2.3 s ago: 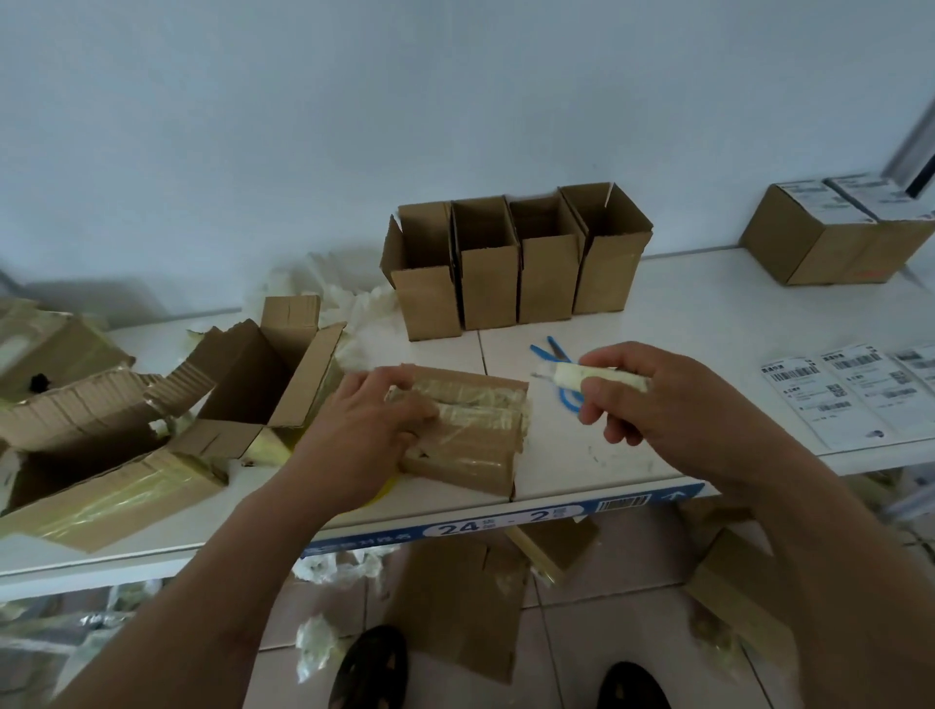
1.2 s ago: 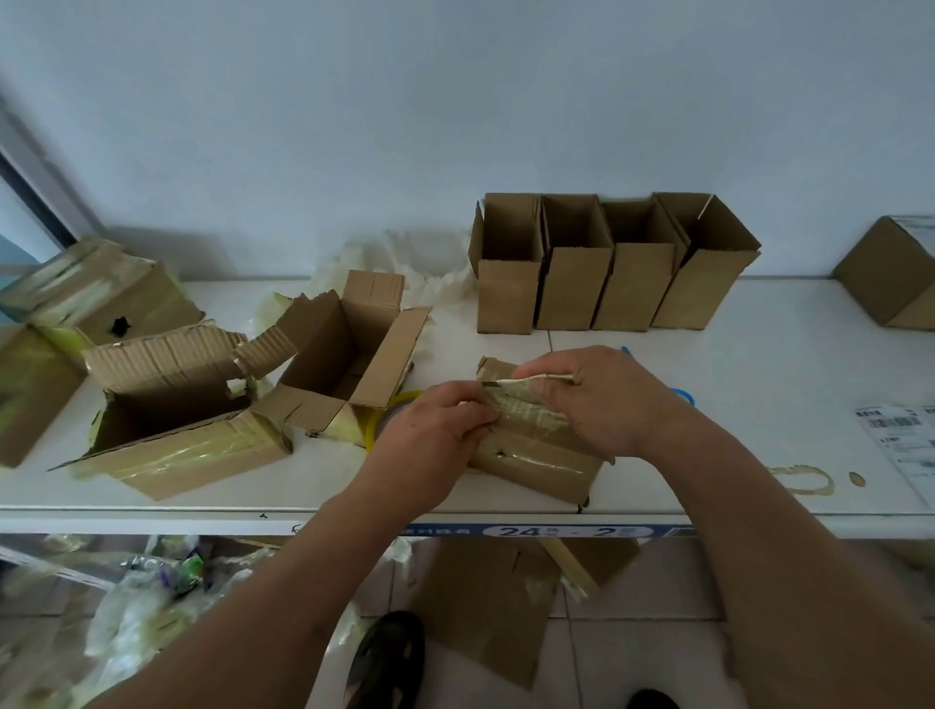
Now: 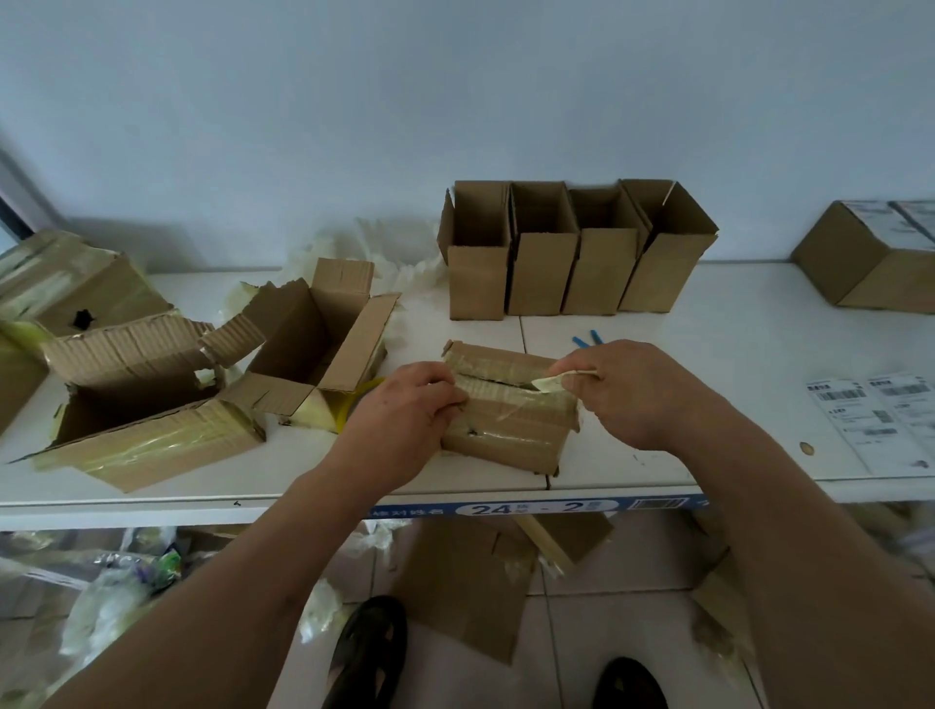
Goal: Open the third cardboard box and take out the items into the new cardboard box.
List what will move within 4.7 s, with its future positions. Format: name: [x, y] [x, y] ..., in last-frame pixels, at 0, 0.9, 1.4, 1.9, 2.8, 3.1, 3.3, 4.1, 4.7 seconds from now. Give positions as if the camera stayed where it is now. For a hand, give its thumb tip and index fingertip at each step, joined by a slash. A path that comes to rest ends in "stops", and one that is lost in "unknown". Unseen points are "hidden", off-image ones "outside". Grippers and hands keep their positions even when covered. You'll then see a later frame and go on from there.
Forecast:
small taped cardboard box: [504, 408] [515, 405] [520, 402] [518, 408] [494, 402] [502, 400] [497, 398] [504, 390] [486, 390]
cream utility knife: [567, 382] [653, 403] [632, 434] hidden hidden hidden hidden hidden hidden
left hand: [454, 407]/[463, 398] [496, 412]/[473, 402] [521, 402]/[511, 362] [530, 417]/[516, 375] [451, 420]/[461, 406] [492, 384]/[485, 362] [491, 392]/[476, 357] [491, 394]/[483, 348] [494, 397]/[434, 328]
right hand: [571, 365]/[545, 367] [661, 398]/[656, 403] [643, 416]/[662, 433] [557, 365]/[546, 374] [499, 391]/[547, 373] [524, 367]/[545, 368] [501, 381]/[542, 373] [568, 344]/[562, 369] [510, 355]/[542, 389]

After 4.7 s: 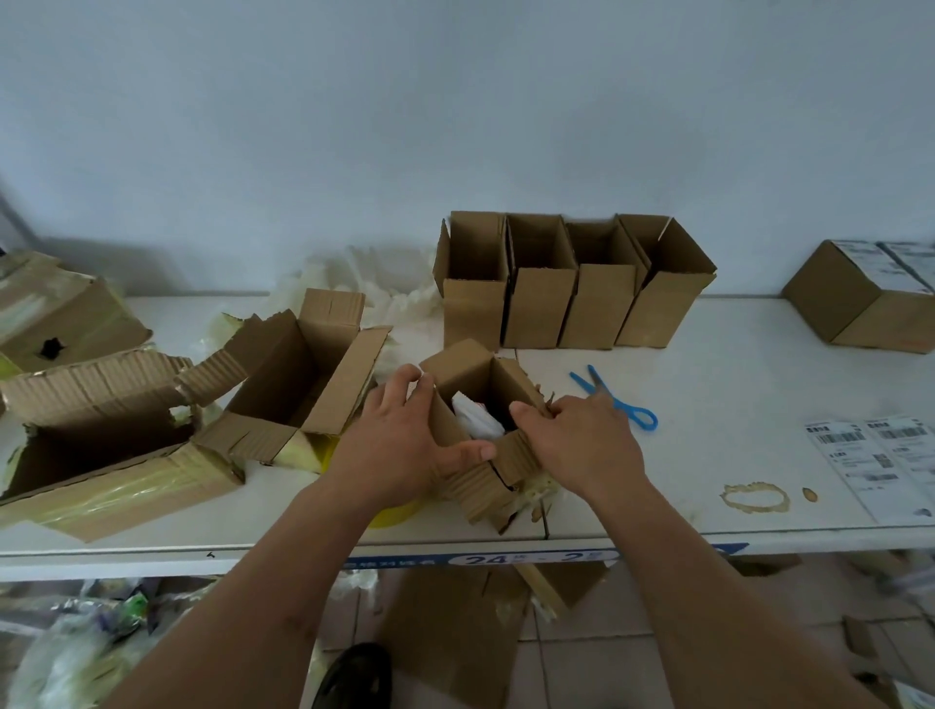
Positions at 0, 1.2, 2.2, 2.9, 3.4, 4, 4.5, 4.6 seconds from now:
small taped cardboard box: [485, 434] [497, 433] [446, 383] [433, 361] stops
new open cardboard box: [666, 282] [666, 282] [666, 282] [666, 282] [666, 282] [692, 272] [712, 372] [675, 411]
left hand: [495, 445]/[430, 366] [493, 475]/[442, 362] [445, 416]/[407, 338] [511, 339]/[506, 329] [638, 268]/[630, 264] [653, 278]/[638, 281] [614, 338]/[597, 326] [601, 345]/[583, 328]
right hand: [511, 398]/[542, 431] [540, 481]/[556, 398] [459, 427]/[508, 373] [586, 355]/[586, 349] [711, 228]/[736, 229] [751, 250]/[725, 291] [801, 357]/[755, 408] [764, 394]/[724, 445]

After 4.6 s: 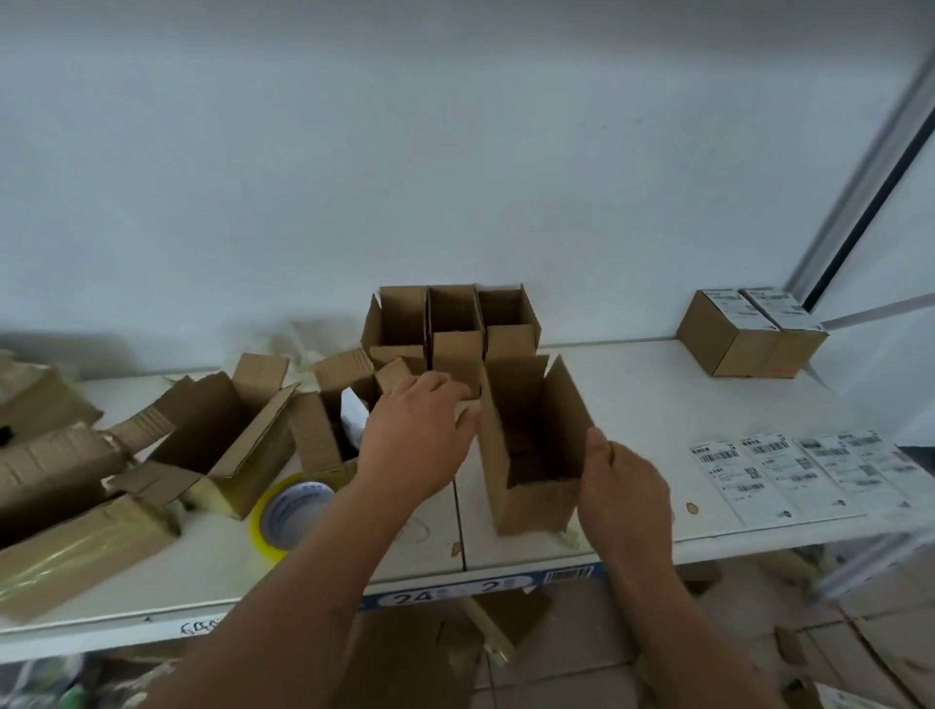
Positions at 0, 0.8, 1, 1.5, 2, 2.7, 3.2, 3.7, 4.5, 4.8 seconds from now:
new open cardboard box: [535, 444] [486, 494] [495, 492] [513, 487] [511, 485] [492, 476] stops
white printed packet: [354, 417] [354, 417] [354, 417] [354, 417] [354, 417] [354, 417] [354, 417] [356, 413] [476, 407] [497, 444]
left hand: [476, 396]/[469, 383] [446, 457]/[442, 424] [465, 466]/[447, 434] [502, 468]/[459, 435] [497, 458]/[476, 444] [452, 426]/[442, 433] [354, 408]/[352, 397] [325, 402]/[331, 399] [400, 394]/[400, 385] [409, 402]/[407, 393]
right hand: [600, 425]/[583, 469] [536, 458]/[536, 496] [556, 470]/[556, 480] [546, 465]/[566, 446] [543, 465]/[550, 455] [542, 426]/[560, 409] [389, 399]/[391, 406] [362, 420]/[375, 419] [510, 376]/[512, 393] [522, 415]/[525, 433]

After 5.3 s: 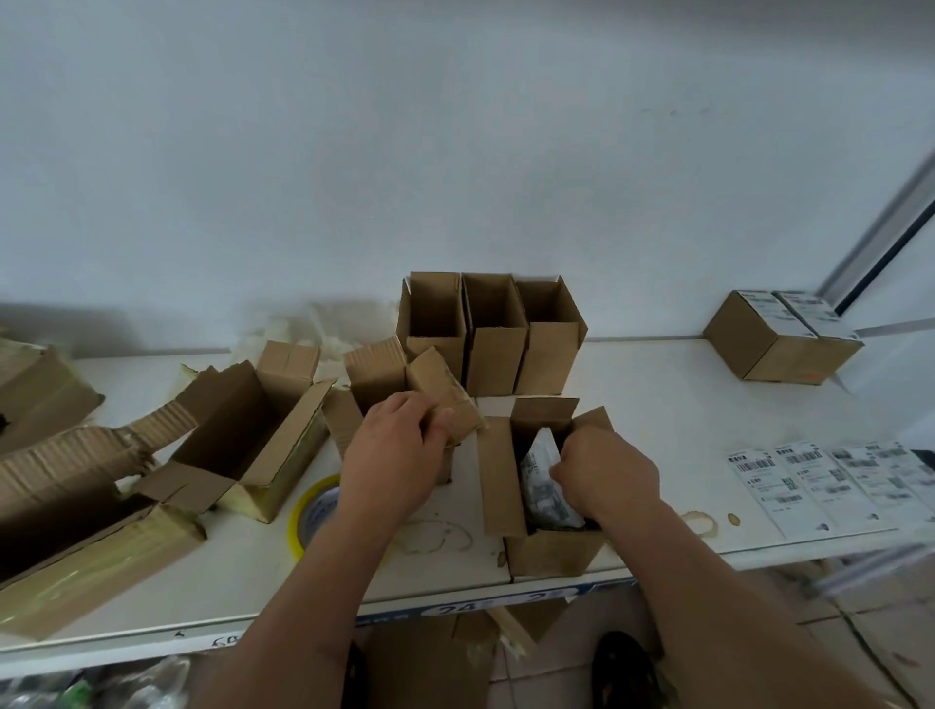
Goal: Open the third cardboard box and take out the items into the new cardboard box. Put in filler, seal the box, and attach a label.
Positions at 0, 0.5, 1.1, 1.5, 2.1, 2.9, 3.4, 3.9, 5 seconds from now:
small taped cardboard box: [397, 409] [400, 419] [400, 412] [390, 366] [183, 255] [94, 325] [101, 353] stops
white filler wad: hidden hidden hidden [97, 361] [97, 361] [97, 361] [97, 361] [6, 389] [513, 397]
left hand: [444, 406]/[435, 393] [392, 404]/[385, 387] [380, 392]/[376, 375] [325, 385]/[319, 382] [68, 324]/[72, 336] [68, 354]/[67, 354] [85, 352]/[95, 352] [88, 366]/[104, 344] [458, 398]/[449, 389]
right hand: [562, 464]/[565, 462] [469, 373]/[477, 380] [427, 377]/[441, 386] [426, 290]/[445, 341] [280, 208]/[284, 229] [141, 312]/[148, 311] [176, 342]/[177, 351] [174, 410]/[182, 403] [528, 384]/[545, 385]

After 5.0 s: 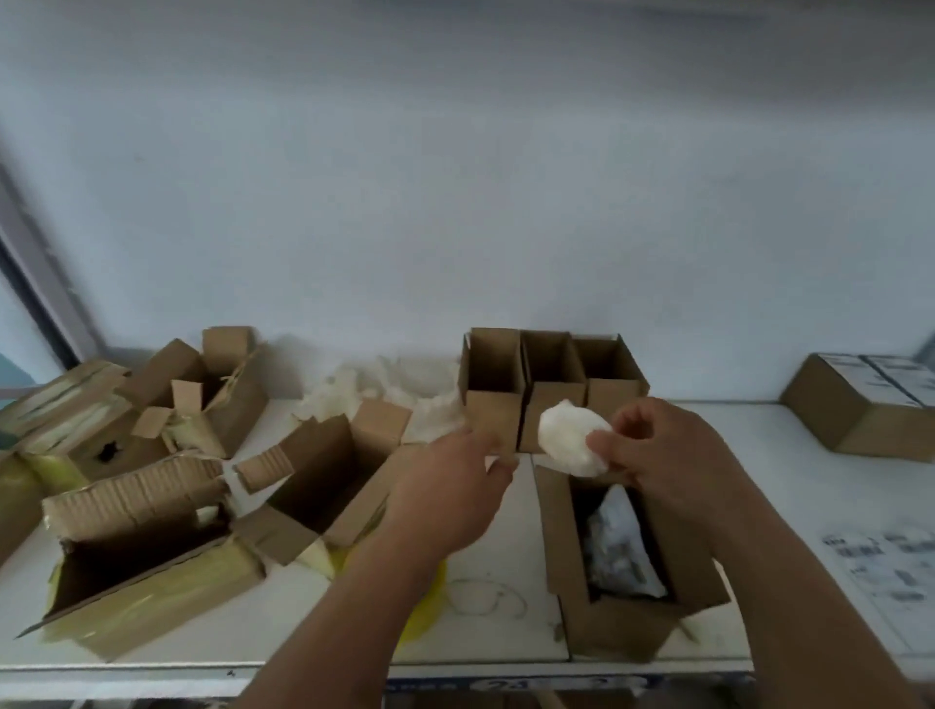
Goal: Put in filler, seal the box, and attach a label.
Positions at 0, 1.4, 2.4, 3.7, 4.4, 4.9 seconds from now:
new open cardboard box: [625, 563] [546, 546] [516, 536] stops
white filler wad: [573, 439] [519, 538] [480, 526] stops
crumpled white filler piece: hidden hidden [431, 402] [431, 402] [412, 402] [427, 392]
open cardboard box with yellow tape: [329, 485] [329, 485] [329, 485] [261, 454] [266, 461] [274, 465]
left hand: [514, 446]/[504, 438] [484, 492]/[486, 523] [410, 424]/[403, 449] [335, 426]/[338, 445] [343, 423]/[348, 446] [353, 407]/[364, 418]
right hand: [585, 434]/[603, 436] [523, 536]/[521, 533] [439, 393]/[440, 415] [388, 462]/[405, 450] [416, 394]/[422, 389] [436, 359]/[431, 352]

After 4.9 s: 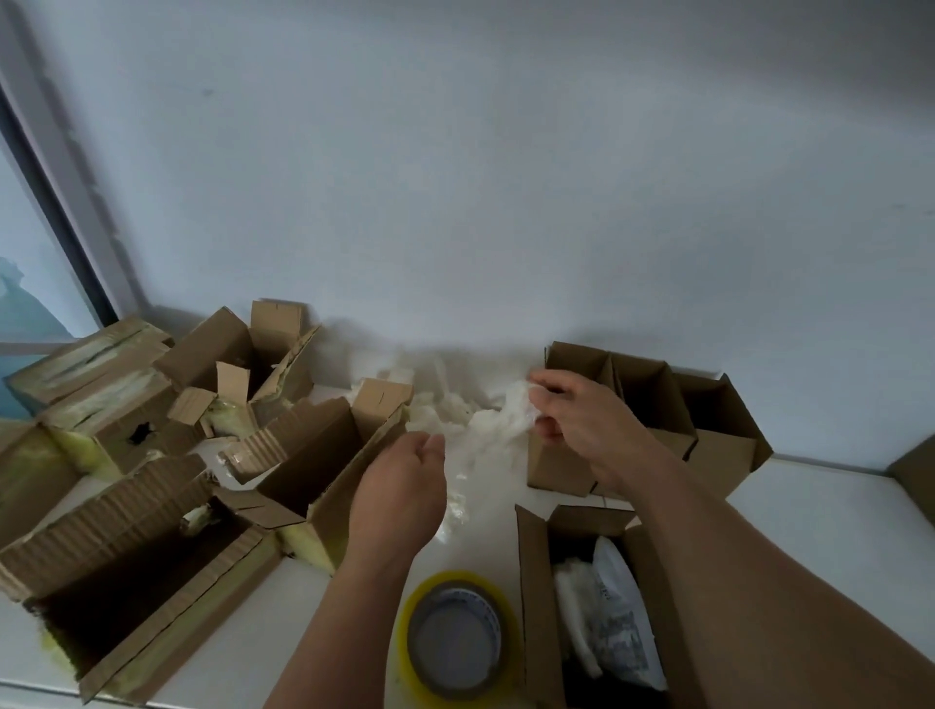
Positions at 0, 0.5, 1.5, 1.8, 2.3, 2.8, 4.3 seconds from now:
new open cardboard box: [602, 611] [602, 611] [611, 630] [614, 635] [605, 632] [612, 634] [603, 629]
crumpled white filler piece: [505, 417] [552, 431] [669, 558] [666, 569] [644, 569] [625, 560] [615, 562]
left hand: [432, 433]/[438, 444] [472, 425]/[468, 423] [639, 603]/[669, 575] [677, 636]/[678, 600] [666, 640]/[658, 610] [698, 669]/[662, 609] [661, 652]/[624, 640]
right hand: [535, 389]/[525, 377] [546, 425]/[561, 400] [696, 543]/[705, 532] [699, 552]/[697, 547] [678, 564]/[694, 550] [647, 564]/[677, 592] [649, 579]/[636, 569]

